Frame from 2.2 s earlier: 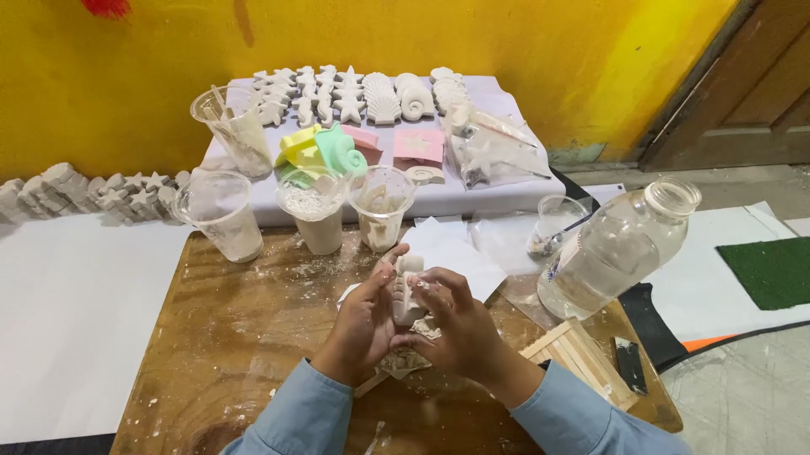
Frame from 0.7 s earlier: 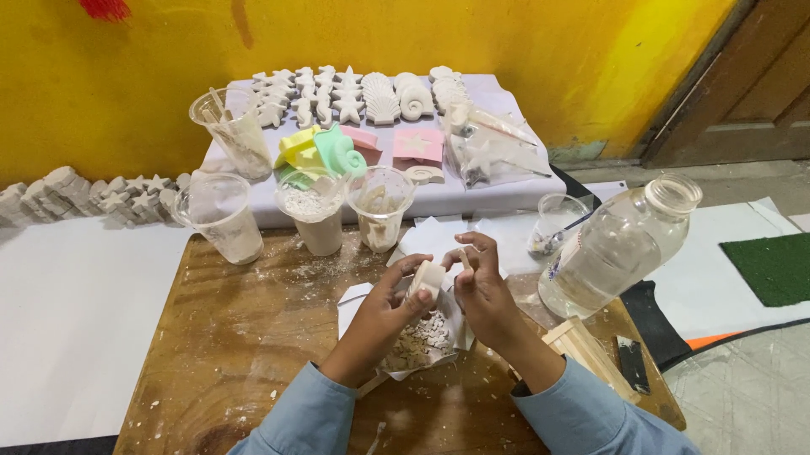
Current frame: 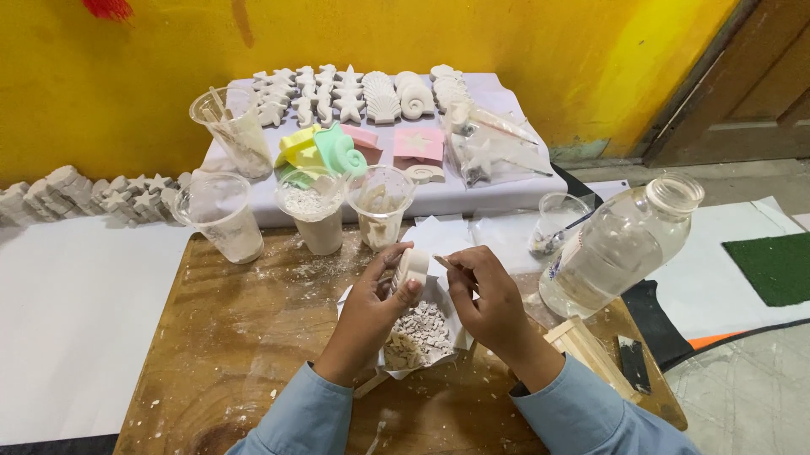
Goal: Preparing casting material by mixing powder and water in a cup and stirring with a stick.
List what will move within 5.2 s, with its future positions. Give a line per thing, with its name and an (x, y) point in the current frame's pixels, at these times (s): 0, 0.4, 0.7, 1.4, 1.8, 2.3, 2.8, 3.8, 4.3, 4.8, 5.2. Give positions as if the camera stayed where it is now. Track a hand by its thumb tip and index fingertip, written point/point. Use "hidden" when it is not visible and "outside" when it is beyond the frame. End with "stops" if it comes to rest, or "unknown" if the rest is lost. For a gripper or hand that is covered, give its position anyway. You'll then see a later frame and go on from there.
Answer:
small wooden stick: (444, 263) (425, 269) (425, 273) (428, 269) (424, 272) (424, 270) (431, 260) (437, 259) (422, 274) (404, 293) (405, 289)
left hand: (420, 279)/(411, 245) (419, 278)/(411, 244) (421, 280)/(408, 243) (423, 284)/(411, 244) (422, 284)/(408, 242) (423, 285)/(411, 241) (428, 289)/(417, 242) (426, 289)/(419, 241) (401, 263)/(410, 239) (391, 255)/(393, 234) (386, 255)/(390, 233)
right hand: (452, 271)/(450, 264) (440, 274)/(433, 267) (438, 278)/(434, 272) (440, 276)/(436, 269) (436, 278)/(433, 273) (438, 275)/(434, 270) (445, 269)/(440, 261) (447, 268)/(446, 259) (435, 283)/(431, 275) (420, 296)/(413, 294) (424, 294)/(416, 292)

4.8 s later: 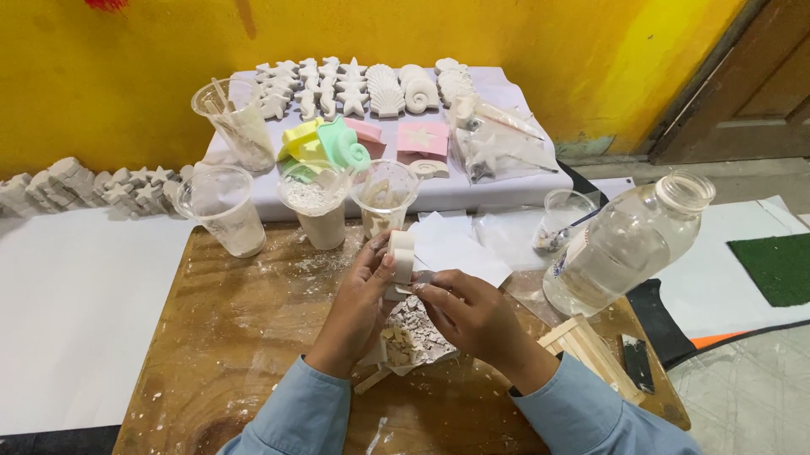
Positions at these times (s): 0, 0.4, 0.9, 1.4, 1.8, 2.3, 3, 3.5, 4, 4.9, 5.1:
small wooden stick: (406, 289) (407, 286) (403, 293) (404, 291) (406, 288) (411, 290) (412, 285) (403, 293) (396, 303) (422, 269) (418, 275)
left hand: (393, 251)/(396, 229) (389, 251)/(393, 229) (387, 253)/(391, 231) (391, 249)/(393, 227) (394, 254)/(391, 231) (402, 260)/(389, 232) (386, 267)/(414, 255) (379, 257)/(415, 245) stops
right hand: (422, 293)/(416, 291) (426, 290)/(418, 289) (420, 296)/(413, 296) (424, 298)/(417, 295) (421, 293)/(416, 293) (421, 299)/(416, 298) (431, 287)/(425, 286) (423, 292)/(417, 295) (411, 307)/(408, 304) (436, 276)/(432, 278) (432, 281)/(427, 283)

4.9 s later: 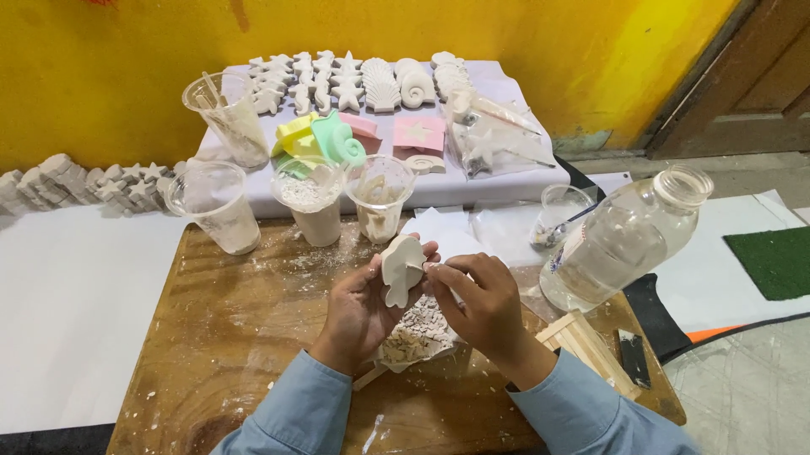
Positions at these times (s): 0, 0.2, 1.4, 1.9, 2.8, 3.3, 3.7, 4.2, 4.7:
white plaster fish-shaped cast: (401, 267) (400, 268) (396, 268) (392, 263) (390, 258) (390, 257) (385, 258) (390, 259) (397, 257)
small wooden stick: (419, 265) (415, 272) (403, 279) (399, 282) (409, 288) (401, 286) (392, 294) (401, 281) (415, 271)
left hand: (379, 254)/(414, 238) (379, 252)/(414, 242) (376, 250)/(408, 245) (370, 249)/(407, 241) (380, 254)/(392, 231) (391, 250)/(382, 223) (386, 250)/(379, 227) (389, 253)/(383, 230) (399, 258)/(393, 228)
right hand: (433, 273)/(430, 275) (430, 278)/(424, 280) (419, 283)/(415, 282) (412, 288)/(408, 287) (425, 290)/(419, 290) (416, 290)/(407, 286) (411, 298)/(404, 297) (421, 285)/(413, 283) (428, 278)/(422, 271)

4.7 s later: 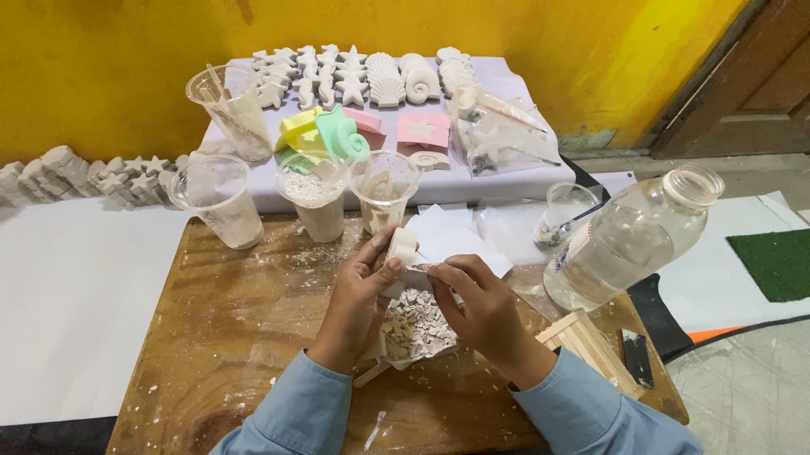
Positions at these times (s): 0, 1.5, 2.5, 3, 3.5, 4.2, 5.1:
white plaster fish-shaped cast: (401, 254) (410, 262) (385, 256) (401, 273) (415, 279) (408, 272) (409, 263)
small wooden stick: (419, 268) (427, 261) (459, 240) (452, 256) (434, 265) (427, 269) (435, 246)
left hand: (403, 255)/(396, 224) (423, 275)/(415, 229) (364, 239)/(407, 238) (402, 270)/(418, 254) (411, 273)/(425, 251) (405, 258)/(415, 239) (421, 268)/(414, 233)
right hand: (432, 275)/(426, 268) (438, 267)/(435, 262) (467, 243)/(454, 235) (460, 261)/(455, 251) (450, 270)/(445, 265) (445, 276)/(436, 271) (453, 254)/(448, 245)

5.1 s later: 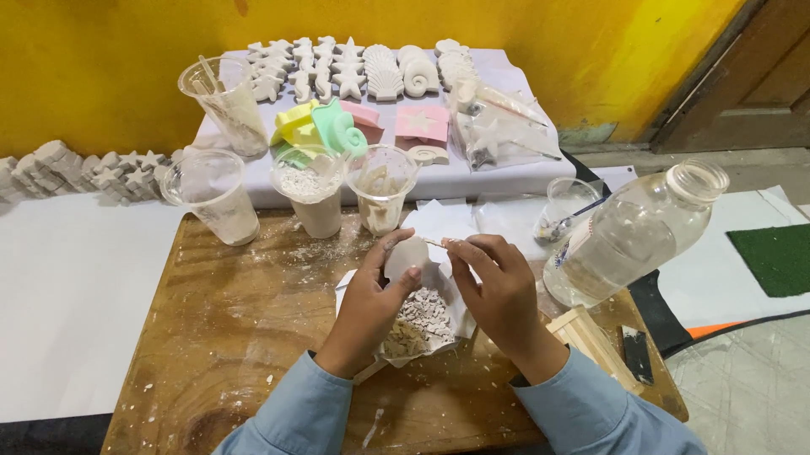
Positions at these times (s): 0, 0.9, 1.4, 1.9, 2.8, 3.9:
small wooden stick: (433, 243) (421, 253) (418, 257) (397, 280) (412, 274) (400, 285)
left hand: (418, 265)/(412, 229) (422, 272)/(410, 232) (386, 248)/(404, 224) (379, 241)/(391, 216) (385, 245)/(391, 222) (390, 244)/(401, 224)
right hand: (451, 250)/(446, 242) (441, 261)/(436, 258) (440, 260)/(433, 258) (415, 285)/(414, 288) stops

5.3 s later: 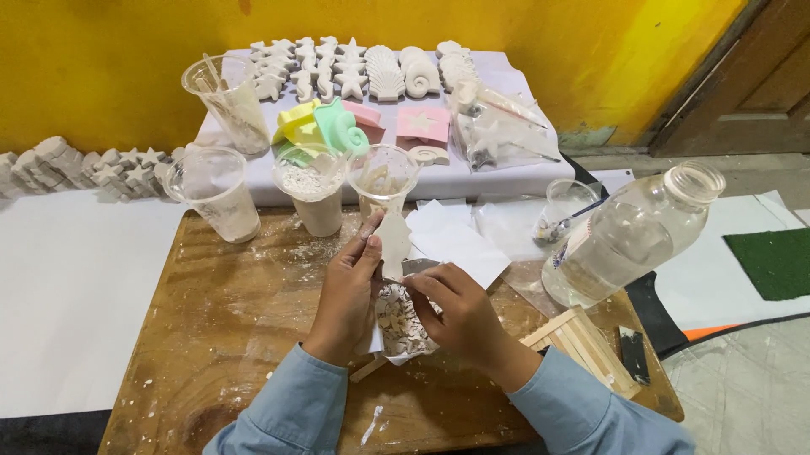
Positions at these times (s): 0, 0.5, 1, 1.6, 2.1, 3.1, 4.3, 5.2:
white plaster fish-shaped cast: (392, 244) (391, 241) (394, 243) (403, 244) (395, 241) (404, 251) (414, 257) (414, 257)
small wooden stick: (397, 279) (399, 274) (400, 273) (438, 253) (447, 250) (421, 262) stops
left hand: (378, 236)/(380, 213) (378, 236)/(379, 213) (380, 234)/(378, 211) (393, 256)/(389, 219) (370, 240)/(390, 220) (406, 242)/(399, 222) (425, 278)/(406, 218) (426, 281)/(405, 219)
right hand: (409, 284)/(402, 282) (409, 281)/(403, 277) (412, 283)/(404, 277) (446, 261)/(444, 257) (455, 255)/(453, 247) (444, 264)/(433, 263) stops

